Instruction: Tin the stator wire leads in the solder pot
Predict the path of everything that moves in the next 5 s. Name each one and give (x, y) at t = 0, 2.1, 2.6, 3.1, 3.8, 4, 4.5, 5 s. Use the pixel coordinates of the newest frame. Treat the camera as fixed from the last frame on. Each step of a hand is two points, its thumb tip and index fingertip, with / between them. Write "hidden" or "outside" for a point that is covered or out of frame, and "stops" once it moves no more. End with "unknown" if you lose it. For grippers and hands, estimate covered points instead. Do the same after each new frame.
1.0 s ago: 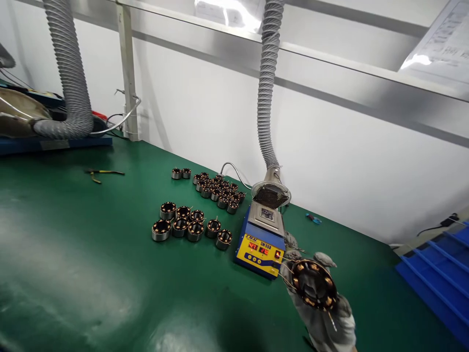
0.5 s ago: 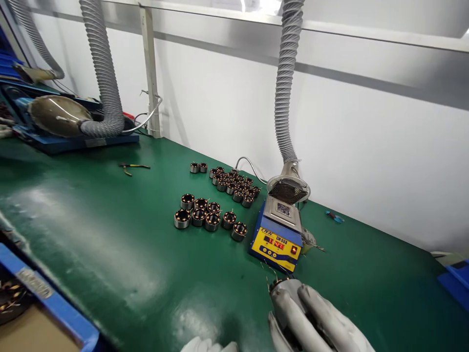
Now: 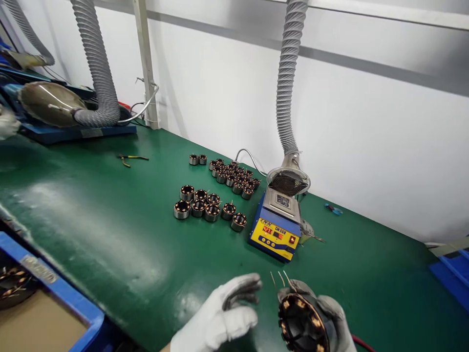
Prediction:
copper-wound stator: (303, 324) outside hidden hidden hidden hidden hidden hidden
copper-wound stator: (212, 212) (212, 212) (209, 210) (256, 336) (261, 351) outside (260, 344) (269, 351)
left hand: (257, 328)/(260, 284) outside (221, 221)/(216, 214) outside/(265, 339) outside/(269, 346) outside/(275, 328) (266, 326)/(269, 317) outside/(266, 315)
right hand: (308, 326)/(301, 302) (155, 342)/(154, 323) unknown

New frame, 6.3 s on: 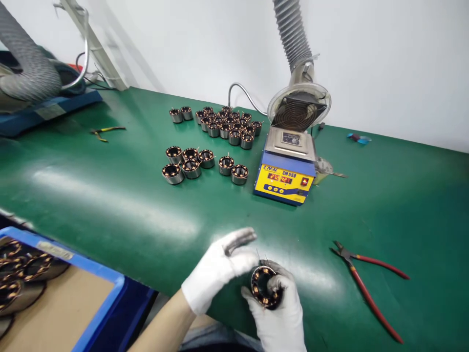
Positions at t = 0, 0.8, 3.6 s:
copper-wound stator: (267, 286) (265, 287) (304, 126)
left hand: (257, 253)/(253, 234) (264, 242)/(263, 240) unknown
right hand: (249, 284)/(266, 288) (248, 285)/(263, 285) (292, 128)/(297, 120)

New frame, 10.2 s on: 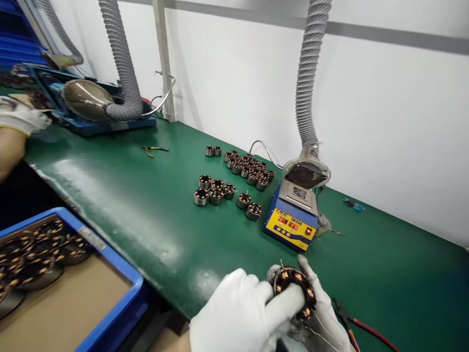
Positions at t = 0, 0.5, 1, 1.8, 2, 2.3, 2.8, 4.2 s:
copper-wound stator: (295, 293) (28, 323) outside hidden hidden hidden hidden hidden
red-handled cutting pliers: (354, 330) hidden hidden (368, 332) outside outside stops
left hand: (284, 310)/(293, 293) (18, 348)/(26, 339) outside (275, 348)/(278, 337) stops

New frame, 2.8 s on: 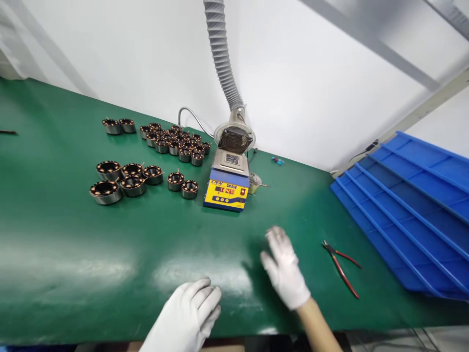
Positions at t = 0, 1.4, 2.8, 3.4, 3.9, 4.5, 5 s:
copper-wound stator: (190, 189) (190, 189) (189, 193) (215, 279) (210, 288) (214, 275) (214, 274)
right hand: (263, 254)/(267, 230) (263, 218)/(265, 213) (222, 254)/(219, 249) (219, 268)/(224, 274) (226, 271)/(211, 261) (222, 268)/(204, 264) (224, 262)/(205, 268)

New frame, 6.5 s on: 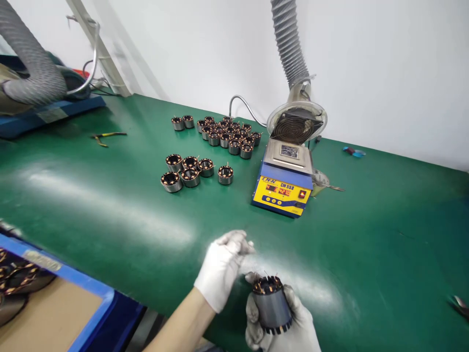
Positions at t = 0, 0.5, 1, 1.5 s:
copper-wound stator: (272, 304) (265, 295) (255, 293) (255, 292)
left hand: (248, 242)/(243, 239) (247, 257)/(242, 229) (248, 269)/(250, 269) (251, 264)/(251, 263)
right hand: (283, 283)/(252, 282) (247, 301)/(261, 280) (238, 294)/(252, 287) (239, 294)/(252, 289)

